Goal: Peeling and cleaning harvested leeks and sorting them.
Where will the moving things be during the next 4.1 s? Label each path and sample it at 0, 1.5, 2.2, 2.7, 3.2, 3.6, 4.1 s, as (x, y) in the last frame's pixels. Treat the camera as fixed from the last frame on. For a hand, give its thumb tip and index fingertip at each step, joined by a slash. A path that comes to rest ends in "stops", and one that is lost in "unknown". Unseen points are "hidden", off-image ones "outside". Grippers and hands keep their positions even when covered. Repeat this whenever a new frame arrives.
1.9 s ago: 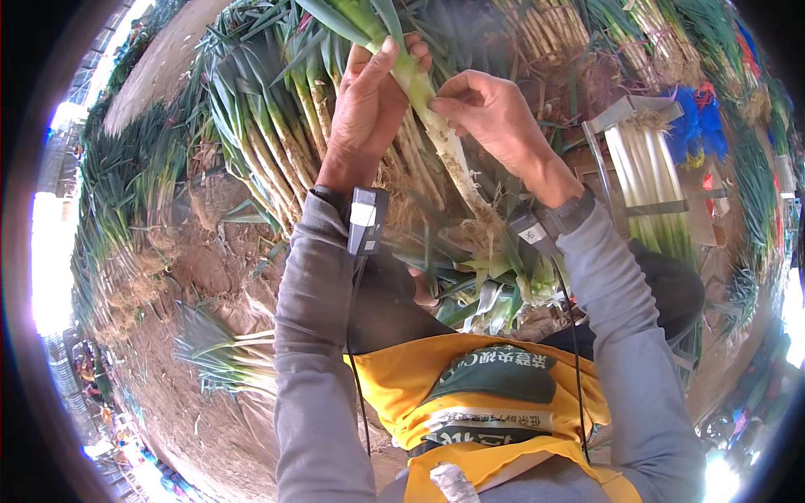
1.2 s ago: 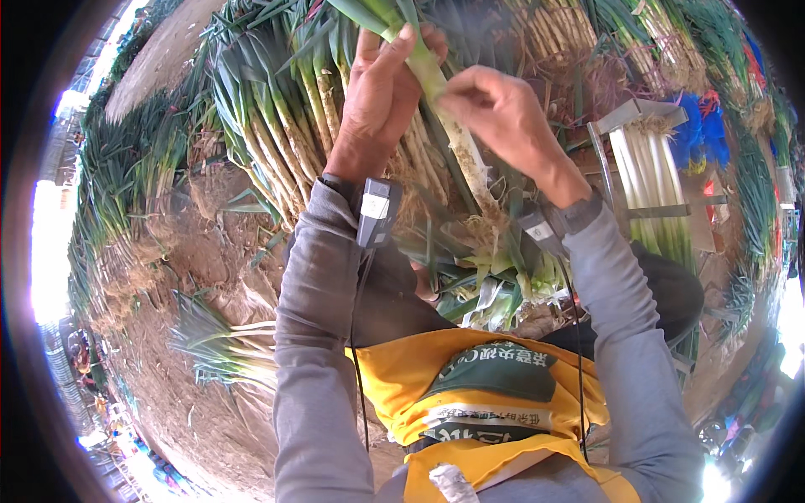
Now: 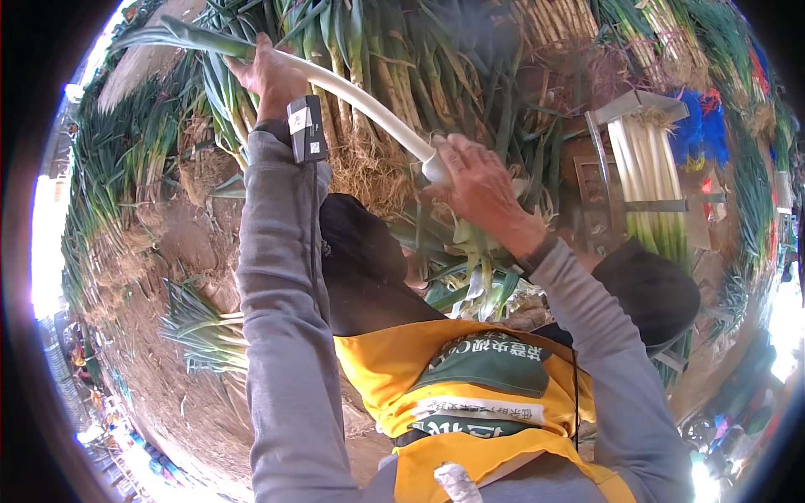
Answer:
leek with long white stalk: (314, 75) (325, 65) (312, 31) (531, 54) (791, 183) (756, 243) (680, 228)
left hand: (265, 35)/(225, 50) (253, 55)/(283, 47) (263, 31)/(267, 32) (444, 16)/(451, 15) (544, 57)/(555, 67) (504, 66)/(513, 75) (498, 104)/(502, 109)
right hand: (439, 171)/(449, 135) (417, 133)/(410, 132) (477, 208)/(475, 187) (548, 42)/(532, 40) (790, 164)/(781, 159) (756, 254)/(762, 246) (684, 245)/(686, 245)

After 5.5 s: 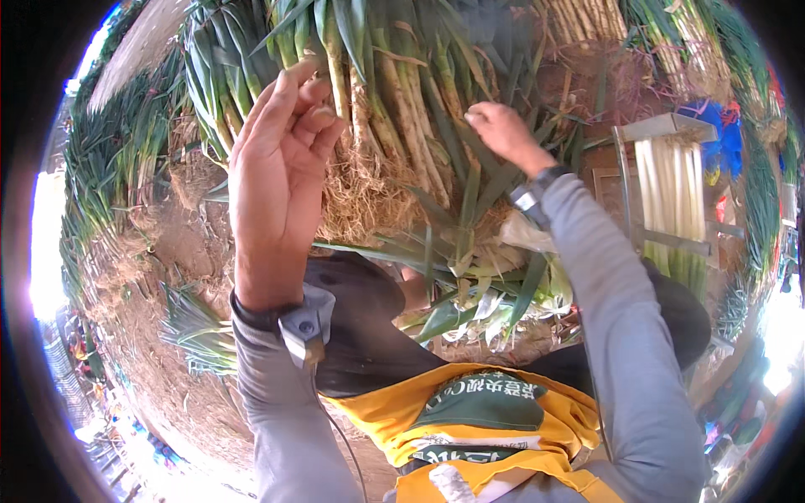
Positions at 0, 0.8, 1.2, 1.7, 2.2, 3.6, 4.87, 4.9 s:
leek with long white stalk: (443, 69) (489, 89) (555, 102) (553, 119) (477, 105) (469, 70) (394, 87) (401, 86)
left hand: (278, 87)/(307, 68) (343, 64)/(372, 54) (463, 78)/(464, 97) (548, 55)/(556, 59) (456, 9)/(473, 8) (402, 9)/(442, 8) (303, 12)/outside (297, 13)/outside
right hand: (468, 115)/(470, 112) (514, 163)/(521, 166) (607, 216)/(602, 215) (572, 263)/(584, 243) (525, 89)/(499, 74) (475, 79)/(479, 56) (495, 186)/(483, 163) (481, 149)/(463, 127)

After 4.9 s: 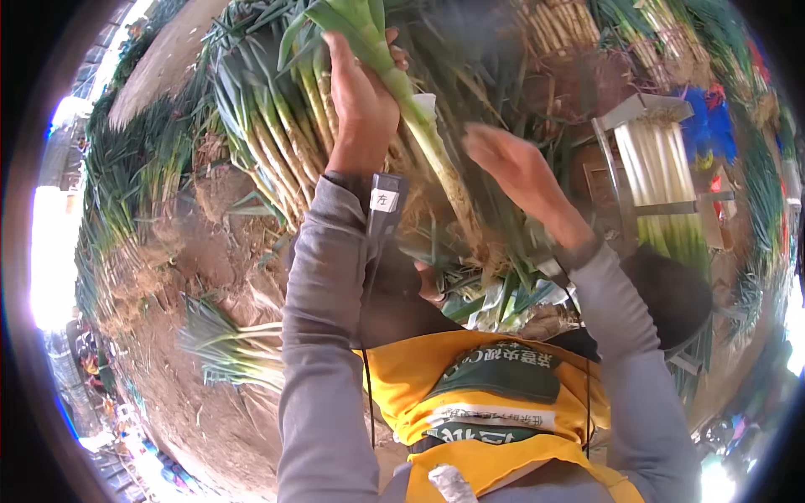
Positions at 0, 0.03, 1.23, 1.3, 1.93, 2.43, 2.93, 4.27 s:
leek with long white stalk: (402, 91) (408, 89) (348, 83) (336, 88) (378, 65) (396, 69) (382, 74) (440, 83)
left hand: (337, 31)/(372, 21) (333, 31)/(377, 20) (324, 49)/(319, 37) (318, 49)/(314, 38) (378, 58)/(359, 39) (389, 49)/(378, 26) (344, 35)/(341, 33) (376, 30)/(390, 34)
right hand: (486, 161)/(476, 146) (469, 126)/(455, 115) (529, 263)/(533, 255) (527, 260)/(530, 253) (406, 95)/(412, 88) (456, 119)/(462, 116) (445, 134)/(442, 124) (472, 144)/(473, 143)

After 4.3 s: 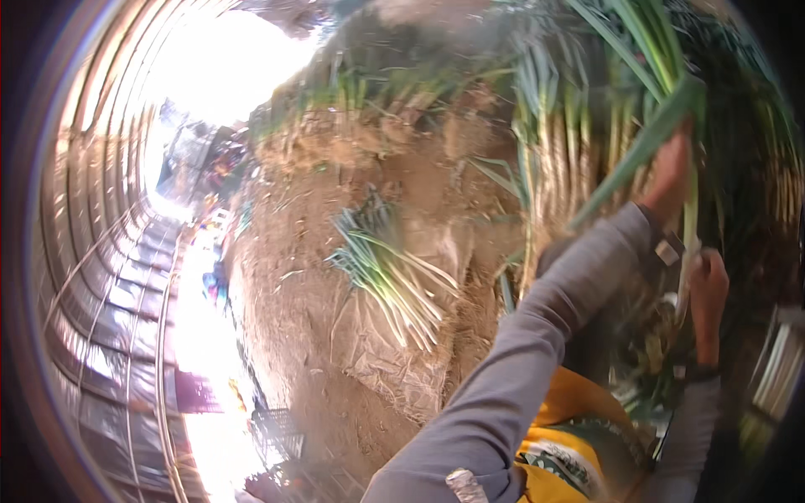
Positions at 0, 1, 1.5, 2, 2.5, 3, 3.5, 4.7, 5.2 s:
leek with long white stalk: (692, 182) (671, 150) (698, 186) (687, 201) (673, 195) (661, 168) (649, 165) (661, 158) (658, 163)
left hand: (666, 106)/(670, 114) (639, 79)/(666, 98) (682, 94)/(711, 116) (677, 91)/(702, 103) (670, 91)/(683, 109) (611, 51)/(644, 84) (592, 45)/(621, 70) (588, 43)/(625, 54) (617, 62)/(635, 73)
right hand: (689, 247)/(688, 245) (692, 232)/(690, 234) (697, 271)/(687, 259) (679, 242)/(674, 248) (720, 203)/(719, 208) (673, 276)/(671, 260) (660, 269)/(661, 265) (674, 264)/(678, 245) (669, 276)/(669, 265)

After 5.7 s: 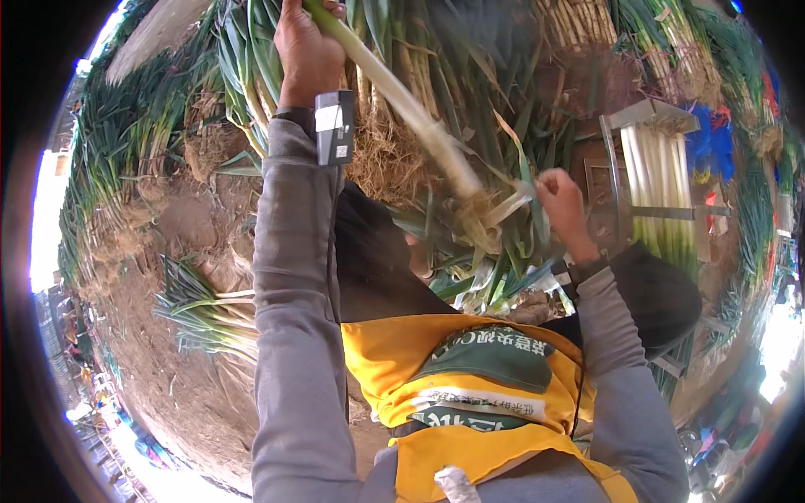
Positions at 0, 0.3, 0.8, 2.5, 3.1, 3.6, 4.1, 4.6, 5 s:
leek with long white stalk: (356, 50) (369, 51) (379, 54) (365, 45) (359, 43) (366, 40) (342, 49) (332, 44) (318, 70)
left hand: outside outside outside (339, 19)/(339, 13) (325, 12)/(324, 10) (338, 12)/(338, 9) (284, 11)/(300, 12) (264, 21)/(284, 18) (263, 46)/(279, 45)
right hand: (534, 179)/(535, 174) (474, 151)/(470, 126) (449, 153)/(451, 140) (458, 143)/(465, 136) (485, 142)/(494, 130) (499, 148)/(503, 137) (501, 166)/(498, 173) (471, 166)/(468, 143) (483, 178)/(465, 201)

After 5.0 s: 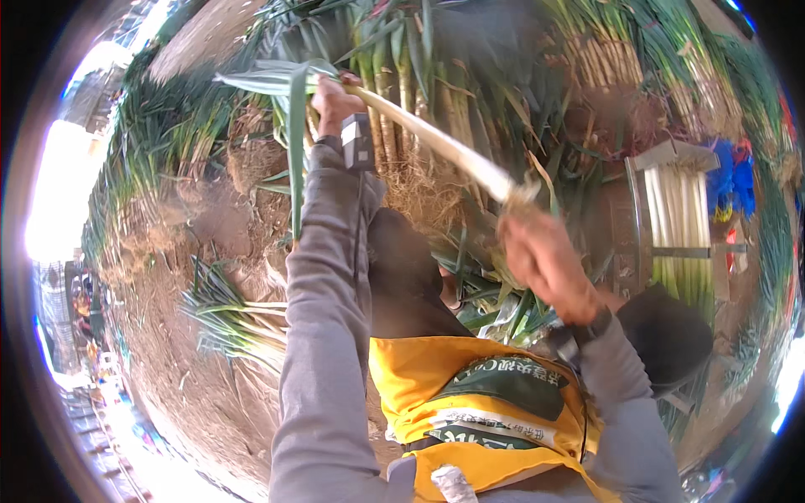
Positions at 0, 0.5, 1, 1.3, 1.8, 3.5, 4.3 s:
leek with long white stalk: (371, 98) (405, 67) (493, 118) (495, 127) (437, 106) (772, 172) (699, 272)
long green leek leaf: hidden hidden hidden hidden (517, 41) (569, 295) (569, 295)
left hand: (320, 68)/(335, 70) (346, 48)/(361, 48) (473, 36)/(501, 43) (473, 42)/(496, 47) (421, 38)/(408, 34) (585, 100)/(590, 100) (549, 125)/(552, 127)
right hand: (520, 216)/(502, 235) (566, 238)/(576, 219) (499, 93)/(490, 73) (500, 97)/(498, 88) (570, 136)/(565, 138) (747, 149)/(740, 140) (689, 289)/(693, 287)

